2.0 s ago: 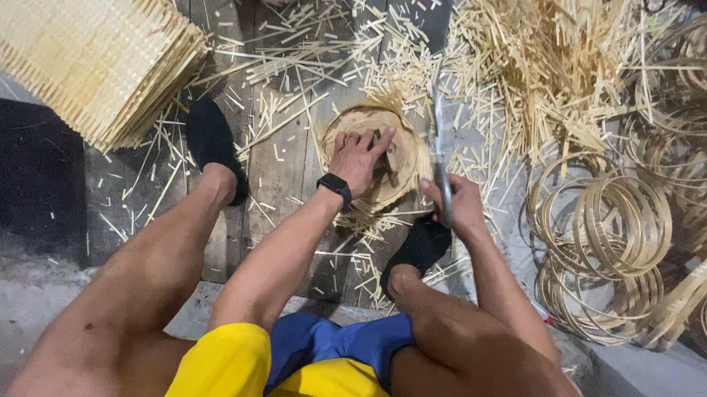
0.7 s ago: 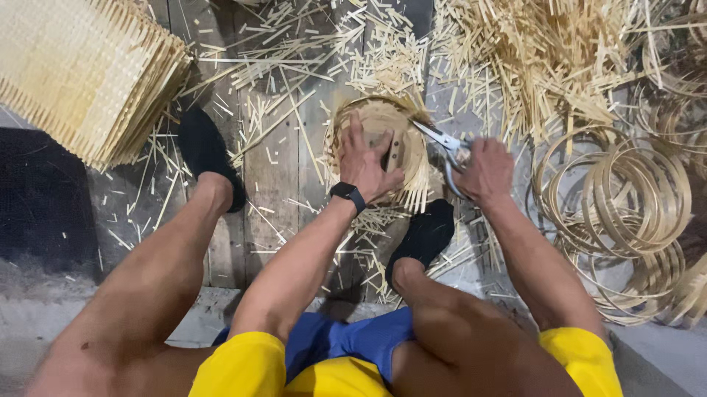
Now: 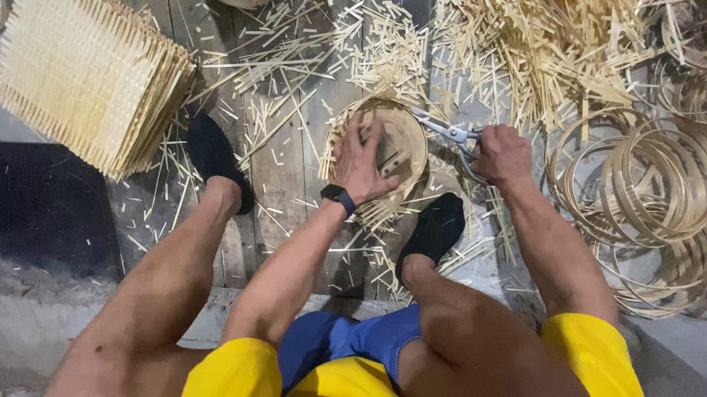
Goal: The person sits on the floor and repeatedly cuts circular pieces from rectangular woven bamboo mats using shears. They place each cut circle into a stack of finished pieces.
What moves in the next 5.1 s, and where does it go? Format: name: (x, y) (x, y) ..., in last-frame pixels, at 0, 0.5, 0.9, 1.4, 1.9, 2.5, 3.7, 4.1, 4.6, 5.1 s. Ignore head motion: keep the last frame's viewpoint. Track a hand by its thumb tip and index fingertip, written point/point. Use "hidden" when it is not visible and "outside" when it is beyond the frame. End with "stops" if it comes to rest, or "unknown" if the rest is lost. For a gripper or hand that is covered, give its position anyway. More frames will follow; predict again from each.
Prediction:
large metal shears: (456, 135) (450, 133) (450, 132) (446, 132) (439, 131) (436, 132) (441, 134) (442, 136) (444, 140) (440, 131)
round wooden mold with handle: (380, 148) (380, 153) (373, 151) (376, 157) (373, 156) (372, 153) (371, 153) (374, 155) stops
round woven bamboo tray: (380, 148) (378, 153) (373, 151) (376, 157) (373, 156) (372, 153) (371, 153) (374, 155) stops
left hand: (394, 182)/(377, 118) (380, 187)/(390, 122) (395, 174)/(367, 113) (383, 187)/(390, 124) (409, 170)/(369, 124) (393, 186)/(389, 137) (401, 175)/(385, 121) (392, 189)/(400, 135) (385, 180)/(376, 128) (368, 186)/(389, 133)
right hand: (467, 151)/(487, 142) (465, 149)/(483, 136) (466, 146)/(479, 136) (463, 144)/(479, 133) (454, 140)/(468, 130) (441, 148)/(470, 133) (458, 147)/(471, 139) (452, 151)/(473, 148) (465, 145)/(473, 141) (462, 138)/(464, 133)

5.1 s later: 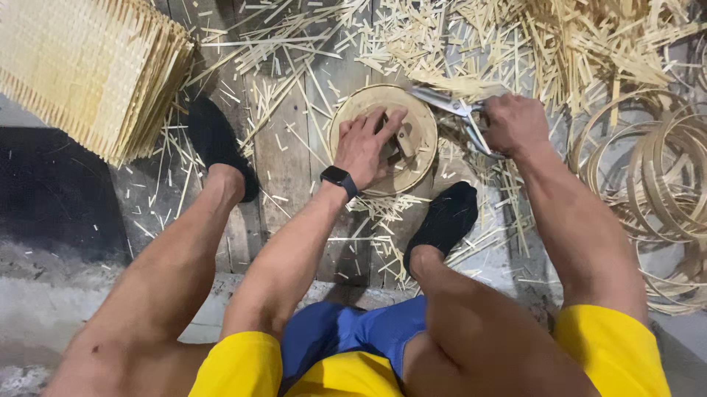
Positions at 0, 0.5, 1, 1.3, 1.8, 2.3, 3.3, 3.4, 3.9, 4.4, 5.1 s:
large metal shears: (461, 109) (526, 86) (526, 93) stops
round wooden mold with handle: (383, 140) (395, 143) (398, 151) (399, 148) (395, 148) (393, 144) (391, 149) (388, 149) (428, 122) (440, 138) (412, 148)
round woven bamboo tray: (383, 140) (395, 143) (398, 151) (399, 148) (395, 148) (393, 144) (391, 149) (388, 149) (415, 115) (325, 114) (352, 124)
left hand: (380, 169)/(404, 113) (377, 108)/(359, 94) (398, 105)/(386, 98) (397, 100)/(388, 94) (347, 136)/(343, 142) (349, 160)/(364, 159) (371, 184)/(362, 167) (357, 180)/(349, 158) (380, 143)/(378, 117) (251, 78)/(272, 101) (301, 70)/(307, 76)
right hand: (484, 117)/(487, 111) (506, 123)/(535, 104) (438, 144)/(444, 143) (436, 141)/(444, 140) (435, 157)/(439, 162) (434, 169)/(433, 173) (424, 176)/(421, 177) (428, 167)/(445, 152) (401, 154)/(465, 104) (471, 155)/(449, 125) (441, 154)/(441, 155)

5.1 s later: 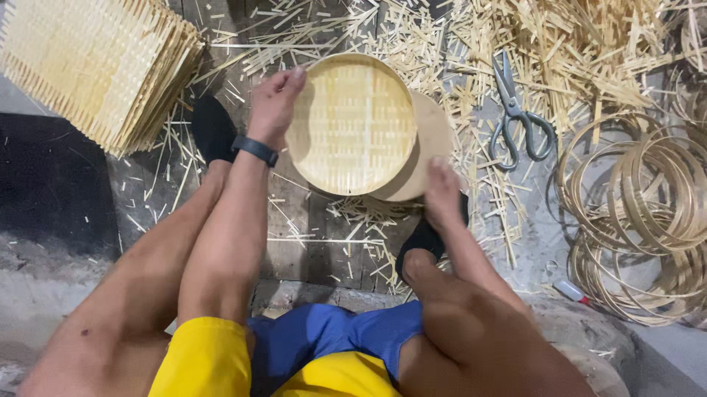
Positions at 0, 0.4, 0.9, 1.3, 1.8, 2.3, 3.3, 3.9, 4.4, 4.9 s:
round wooden mold with handle: (407, 149) (392, 139) (371, 124) (371, 124) (371, 124) (371, 124) (371, 124) (371, 124) (371, 124) hidden
round woven bamboo tray: (350, 124) (367, 126) (399, 66) hidden hidden hidden hidden hidden hidden hidden
square woven bamboo mat: hidden hidden hidden hidden hidden hidden (64, 11) (54, 22) (303, 75) (389, 114)
left hand: (302, 71)/(307, 78) (370, 96)/(355, 74) (343, 130)/(370, 115) unknown
right hand: (434, 156)/(433, 159) (437, 177)/(432, 181) (436, 175)/(437, 184) (434, 171)/(435, 178) (432, 164)/(432, 170) (433, 161)/(433, 166) (432, 161)/(433, 168) (434, 164)/(435, 169) (467, 135)/(445, 134) (432, 130)/(437, 124)

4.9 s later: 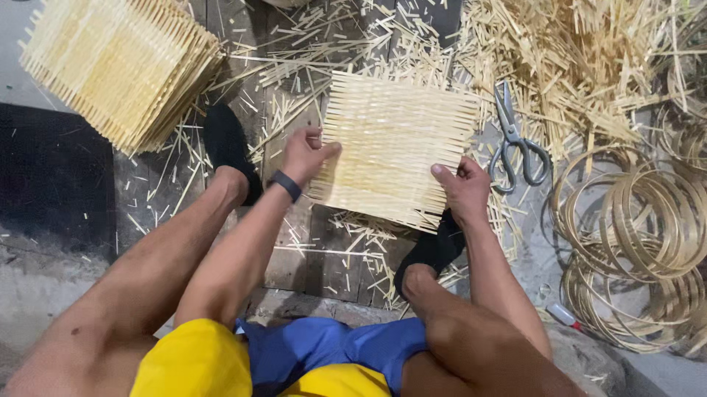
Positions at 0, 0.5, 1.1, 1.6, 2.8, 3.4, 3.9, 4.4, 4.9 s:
thin bamboo hoop: hidden hidden outside (447, 173) (407, 155) (389, 157) (391, 156) (392, 154) (389, 163)
left hand: (337, 147)/(320, 136) (337, 148)/(331, 143) (319, 114)/(288, 91) (357, 124)/(377, 132) (326, 115)/(348, 122) (335, 148)/(330, 144) (337, 148)/(334, 139) (340, 150)/(334, 140) (337, 153)/(331, 147)
right hand: (435, 169)/(440, 163) (449, 165)/(464, 155) (670, 243)/(683, 240) (501, 206)/(536, 161) (497, 152)/(496, 122) (445, 163)/(451, 153) (444, 163)/(453, 153) (443, 161)/(448, 153) (440, 165)/(444, 159)

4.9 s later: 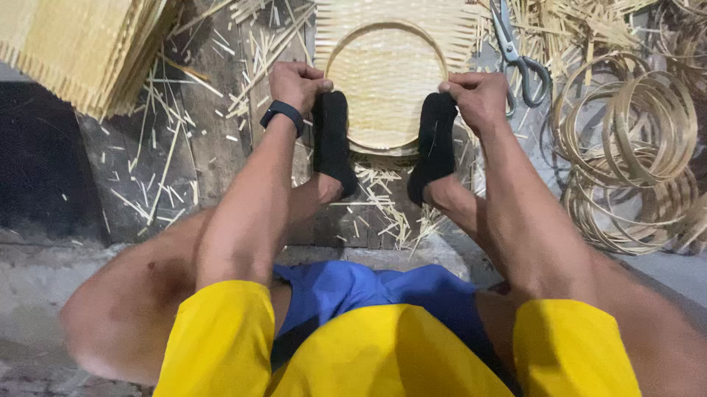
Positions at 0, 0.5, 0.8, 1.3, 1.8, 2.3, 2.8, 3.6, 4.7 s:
large metal shears: (511, 53) (511, 53) (511, 53) (511, 53) (511, 53) (511, 53) (514, 63) (517, 78) (470, 132)
round wooden mold with handle: hidden hidden hidden hidden hidden hidden hidden (394, 122) (393, 105)
square woven bamboo mat: (391, 77) (403, 74) (400, 75) (392, 74) (393, 87) (396, 90) (395, 93) (394, 122) (391, 105)
left hand: (326, 83)/(318, 77) (389, 22)/(390, 12) (388, 23)/(388, 15) (388, 15)/(386, 14) (399, 15)/(385, 33) (390, 14)/(381, 36) (401, 54)/(391, 43) (395, 131)/(341, 99) (413, 129)/(389, 67)
right hand: (443, 82)/(447, 75) (350, 145)/(352, 105) (352, 148)/(355, 103) (385, 80)/(391, 42) (420, 24)/(417, 44) (434, 30)/(429, 57) (512, 25)/(508, 28) (511, 130)/(530, 113) (448, 141)/(447, 158)

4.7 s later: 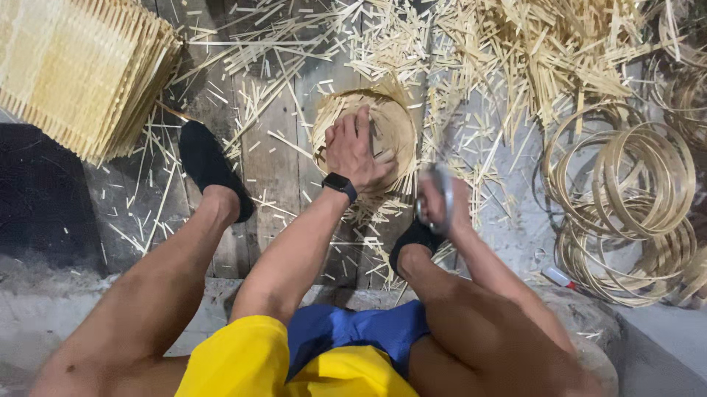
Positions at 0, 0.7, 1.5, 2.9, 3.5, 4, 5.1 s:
large metal shears: (442, 171) (448, 142) (438, 134) (446, 139) (455, 139) (452, 119) (464, 115)
round wooden mold with handle: (370, 141) (372, 151) (379, 158) (374, 151) (363, 153) (370, 145) (363, 141)
square woven bamboo mat: (368, 141) (372, 151) (379, 158) (371, 151) (363, 150) (369, 143) (362, 139)
left hand: (391, 163)/(365, 106) (397, 176)/(377, 115) (385, 193)/(399, 126) (391, 179)/(377, 120) (399, 163)/(365, 127) (411, 159)/(385, 117) (408, 162)/(384, 106)
right hand: (423, 177)/(424, 192) (464, 159)/(478, 153) (453, 142)/(464, 134) (458, 154)/(473, 142) (458, 160)/(482, 140) (442, 148)/(472, 138) (456, 134)/(473, 127)

